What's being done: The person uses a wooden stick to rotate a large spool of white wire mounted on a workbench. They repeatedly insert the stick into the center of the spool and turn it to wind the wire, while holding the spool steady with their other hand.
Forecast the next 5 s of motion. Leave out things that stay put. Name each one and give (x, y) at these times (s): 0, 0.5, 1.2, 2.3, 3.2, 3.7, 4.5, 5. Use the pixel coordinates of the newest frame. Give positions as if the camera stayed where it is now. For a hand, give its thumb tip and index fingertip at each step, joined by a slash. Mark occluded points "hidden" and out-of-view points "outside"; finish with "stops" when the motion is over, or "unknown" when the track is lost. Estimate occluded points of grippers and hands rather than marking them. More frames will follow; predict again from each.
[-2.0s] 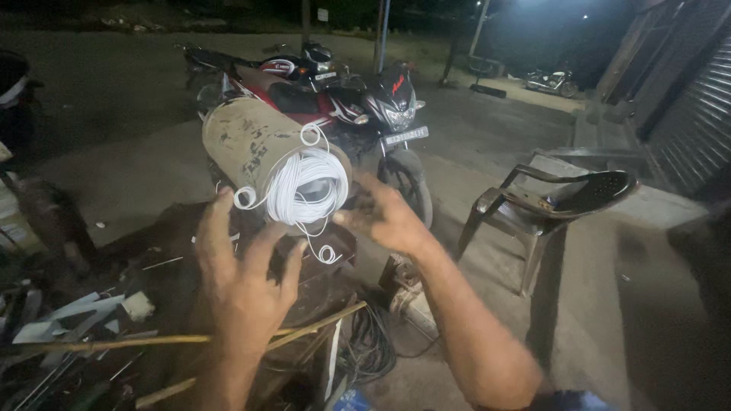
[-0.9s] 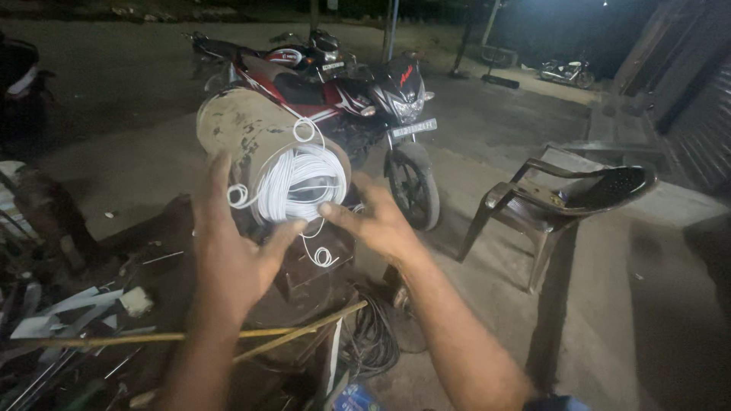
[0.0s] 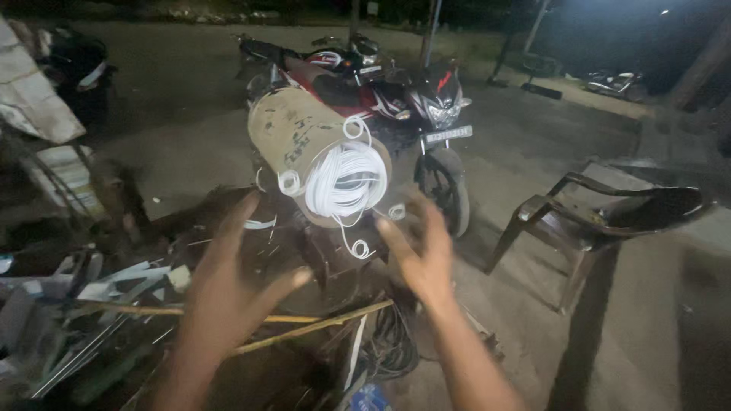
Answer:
flat wooden stick: (295, 332) (295, 332) (295, 332) (295, 332) (295, 332) (295, 332) (291, 342) (475, 342)
left hand: (303, 280)/(244, 205) (217, 382)/(180, 354) (180, 392)/(150, 350) (368, 331)/(345, 259) outside outside (205, 363)/(207, 348) (290, 190)/(251, 135)
right hand: (383, 224)/(409, 193) (383, 239)/(393, 236) (428, 337)/(427, 322) (383, 337)/(376, 320) (390, 357)/(389, 354) (385, 358)/(386, 348) (388, 345)/(378, 328) (418, 363)/(413, 351)

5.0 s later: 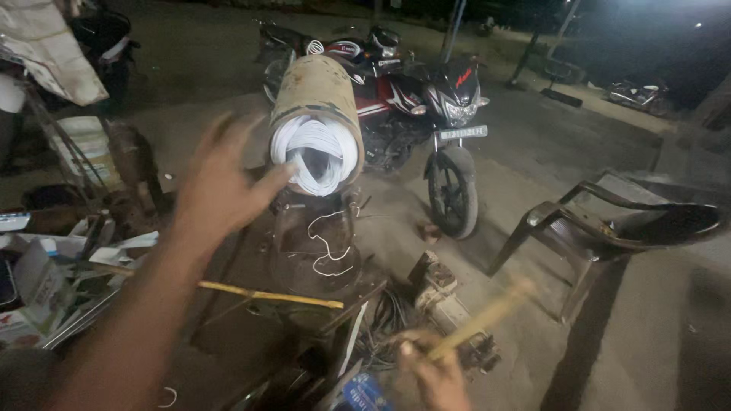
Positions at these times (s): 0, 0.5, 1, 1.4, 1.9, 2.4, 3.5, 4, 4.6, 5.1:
tan metal cylinder wound with white wire: (316, 126) (314, 121) (310, 121) (307, 122) (305, 118) (308, 120) (304, 129) (295, 122) (296, 124) (290, 127)
flat wooden stick: (463, 333) (532, 333) (664, 378) (623, 316) (552, 232) (615, 358) (464, 270) (430, 190) (461, 206) (421, 193)
left hand: (290, 165)/(255, 106) (303, 153)/(288, 103) (300, 156)/(262, 138) (298, 158)/(261, 147) (313, 214)/(291, 169) (308, 216)/(290, 164) (292, 230)/(301, 176) (310, 241)/(293, 169) (305, 235)/(302, 171) (304, 237)/(295, 174)
right hand: (404, 351)/(400, 339) (532, 313)/(489, 303) (616, 338)/(544, 326) (697, 334)/(642, 269) (512, 203)/(455, 169) (689, 332)/(617, 317) (429, 207)/(407, 178) (406, 121)/(372, 128) (414, 146)/(376, 141) (376, 124)/(344, 135)

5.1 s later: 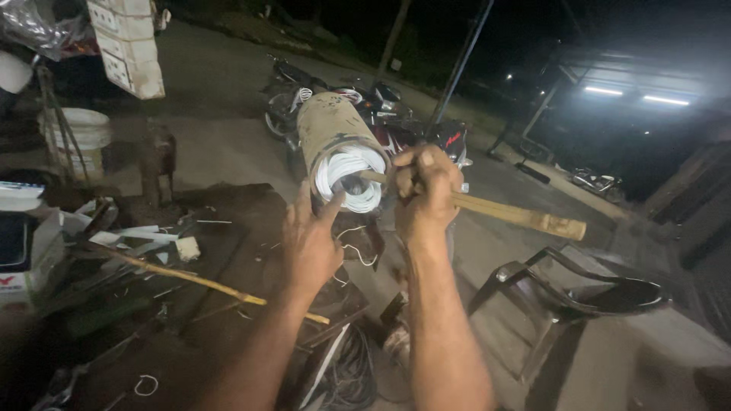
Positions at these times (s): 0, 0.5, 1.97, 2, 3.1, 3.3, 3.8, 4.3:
flat wooden stick: (471, 202) (481, 224) (462, 196) (469, 194) (475, 248) (462, 223) (448, 190) (407, 220)
right hand: (430, 156)/(400, 161) (444, 171)/(410, 174) (424, 152)/(398, 158) (429, 150)/(402, 157) (441, 204)/(421, 192) (424, 183)/(405, 172) (412, 154)/(390, 152) (379, 167)/(362, 167)

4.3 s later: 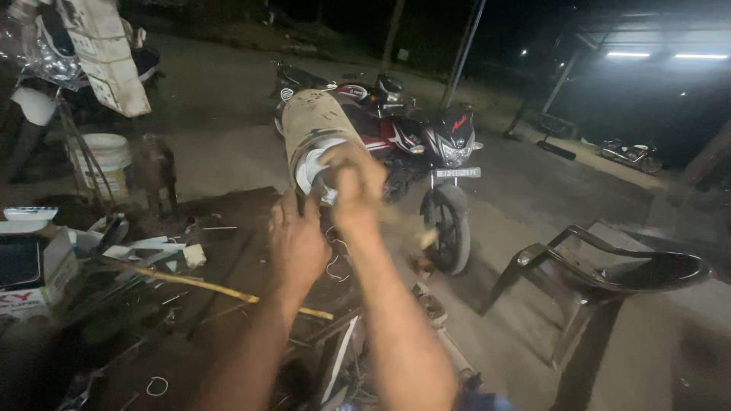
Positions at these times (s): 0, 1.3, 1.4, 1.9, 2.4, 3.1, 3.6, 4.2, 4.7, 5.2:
flat wooden stick: (380, 212) (449, 208) (439, 197) (402, 196) (463, 216) (434, 216) (452, 229) (459, 244) (406, 200) (500, 301)
left hand: (321, 235)/(313, 187) (329, 242)/(328, 189) (327, 240)/(326, 187) (325, 239)/(317, 185) (328, 245)/(314, 186) (332, 247)/(326, 189) (327, 236)/(312, 183) (331, 248)/(327, 190) (329, 239)/(320, 186) (328, 243)/(321, 180)
right hand: (345, 161)/(331, 163) (404, 169)/(387, 168) (394, 163)/(378, 161) (359, 155)/(340, 156) (402, 178)/(382, 177) (388, 175)/(374, 173) (392, 180)/(370, 181) (420, 204)/(406, 195) (367, 158)/(349, 158) (450, 244)/(438, 235)

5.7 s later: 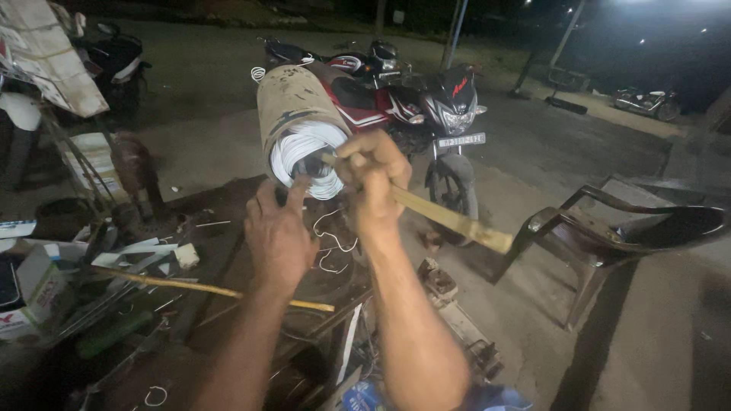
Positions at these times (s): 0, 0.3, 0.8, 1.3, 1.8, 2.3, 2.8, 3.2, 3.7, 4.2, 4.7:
flat wooden stick: (416, 202) (387, 189) (497, 296) (404, 218) (432, 228) (461, 248) (391, 197) (401, 173) (439, 268) (440, 273) (491, 272)
left hand: (317, 242)/(302, 177) (317, 235)/(293, 172) (316, 237)/(296, 171) (314, 234)/(298, 173) (311, 234)/(298, 170) (308, 231)/(304, 175) stops
right hand: (362, 161)/(347, 155) (334, 143)/(317, 144) (465, 248)/(445, 233) (369, 171)/(361, 161) (408, 180)/(397, 169) (425, 196)/(413, 180) (340, 152)/(327, 142) (349, 130)/(325, 133) (400, 220)/(387, 207) (499, 273)/(439, 238) (573, 294)/(507, 268)

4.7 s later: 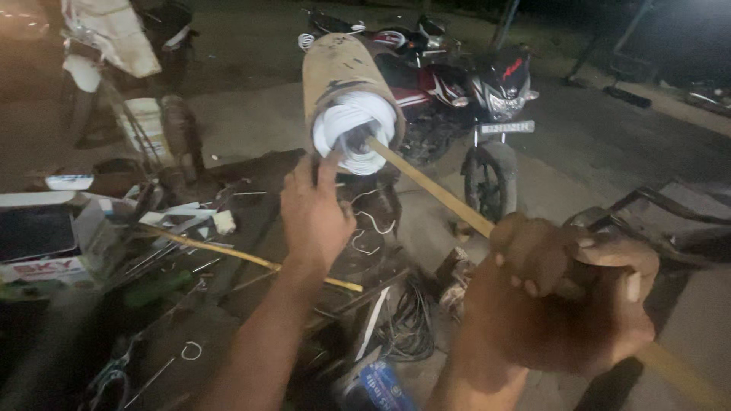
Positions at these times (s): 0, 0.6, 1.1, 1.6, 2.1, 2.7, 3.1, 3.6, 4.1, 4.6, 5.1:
flat wooden stick: (548, 268) (477, 197) (495, 193) (502, 247) (481, 240) (484, 243) (498, 260) (512, 234) (484, 194) (477, 197) (480, 207)
left hand: (342, 203)/(335, 146) (341, 197)/(348, 153) (345, 206)/(342, 148) (340, 203)/(339, 155) (341, 183)/(340, 160) (347, 202)/(345, 148) (348, 203)/(342, 148) (352, 212)/(344, 146) (347, 208)/(338, 143) (343, 210)/(336, 146) (340, 214)/(330, 148)
right hand: (648, 303)/(569, 266) (463, 160)/(437, 151) (478, 158)/(447, 150) (509, 199)/(474, 199) (499, 202)/(473, 208) (496, 217)/(471, 218) (493, 219)/(466, 211) (502, 201)/(489, 184) (459, 162)/(435, 149) (461, 167)/(438, 155) (468, 174)/(445, 165)

